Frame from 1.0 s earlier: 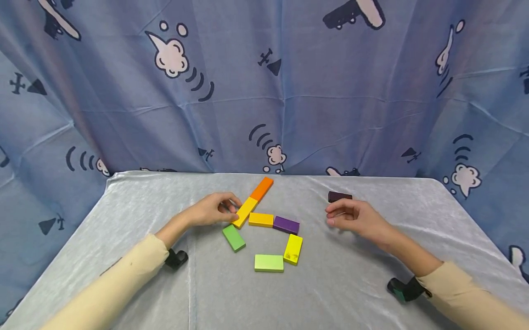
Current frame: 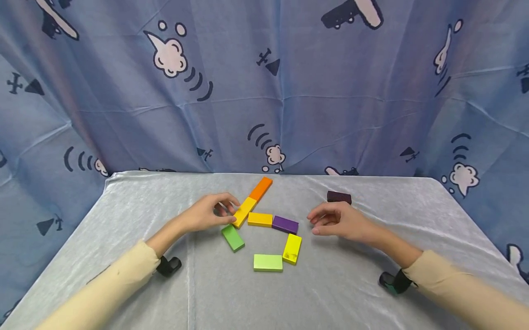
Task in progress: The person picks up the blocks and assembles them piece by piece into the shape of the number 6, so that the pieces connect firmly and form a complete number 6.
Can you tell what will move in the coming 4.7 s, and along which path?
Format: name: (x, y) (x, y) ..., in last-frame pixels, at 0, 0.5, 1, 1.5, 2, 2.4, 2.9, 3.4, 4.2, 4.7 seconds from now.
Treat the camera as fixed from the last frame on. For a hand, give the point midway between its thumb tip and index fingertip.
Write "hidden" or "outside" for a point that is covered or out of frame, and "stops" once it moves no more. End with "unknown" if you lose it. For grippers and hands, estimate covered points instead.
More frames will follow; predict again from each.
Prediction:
right hand: (320, 224) (302, 242) (301, 245) (302, 246) (306, 245) (308, 244) (309, 244) (309, 245) (307, 244) (307, 239)

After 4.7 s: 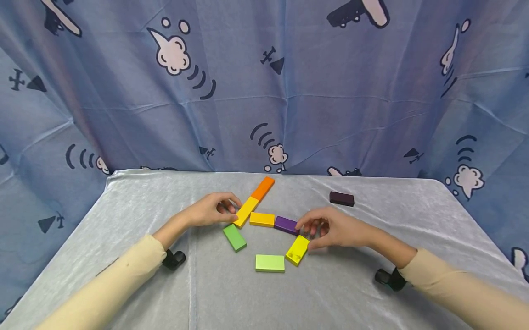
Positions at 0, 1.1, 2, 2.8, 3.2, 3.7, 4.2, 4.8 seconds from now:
light green block: (270, 263) (271, 264) (276, 267) (276, 273) stops
right hand: (309, 240) (288, 266) (292, 268) (312, 233) (351, 207) (365, 194) (350, 198) (346, 199)

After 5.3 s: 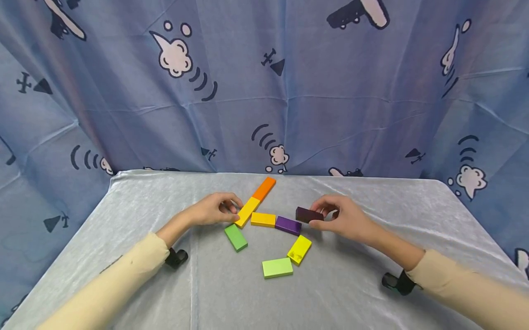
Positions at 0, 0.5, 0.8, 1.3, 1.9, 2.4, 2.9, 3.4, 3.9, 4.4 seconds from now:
dark brown block: (309, 216) (276, 237) (268, 245) (254, 250) (252, 252) (252, 255) (250, 257) (247, 259) stops
right hand: (319, 219) (287, 239) (276, 247) (263, 254) (260, 256) (261, 257) (259, 259) (254, 261) (255, 263) (270, 267)

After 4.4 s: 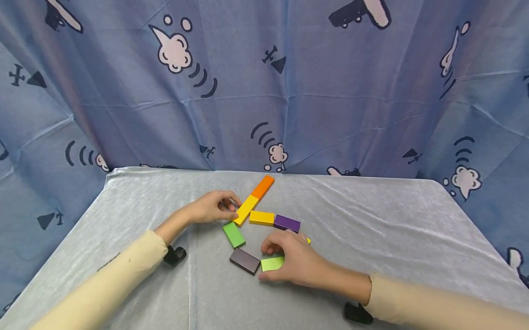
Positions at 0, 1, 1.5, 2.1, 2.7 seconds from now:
right hand: (270, 265) (280, 268) (302, 254) (306, 250) (304, 251)

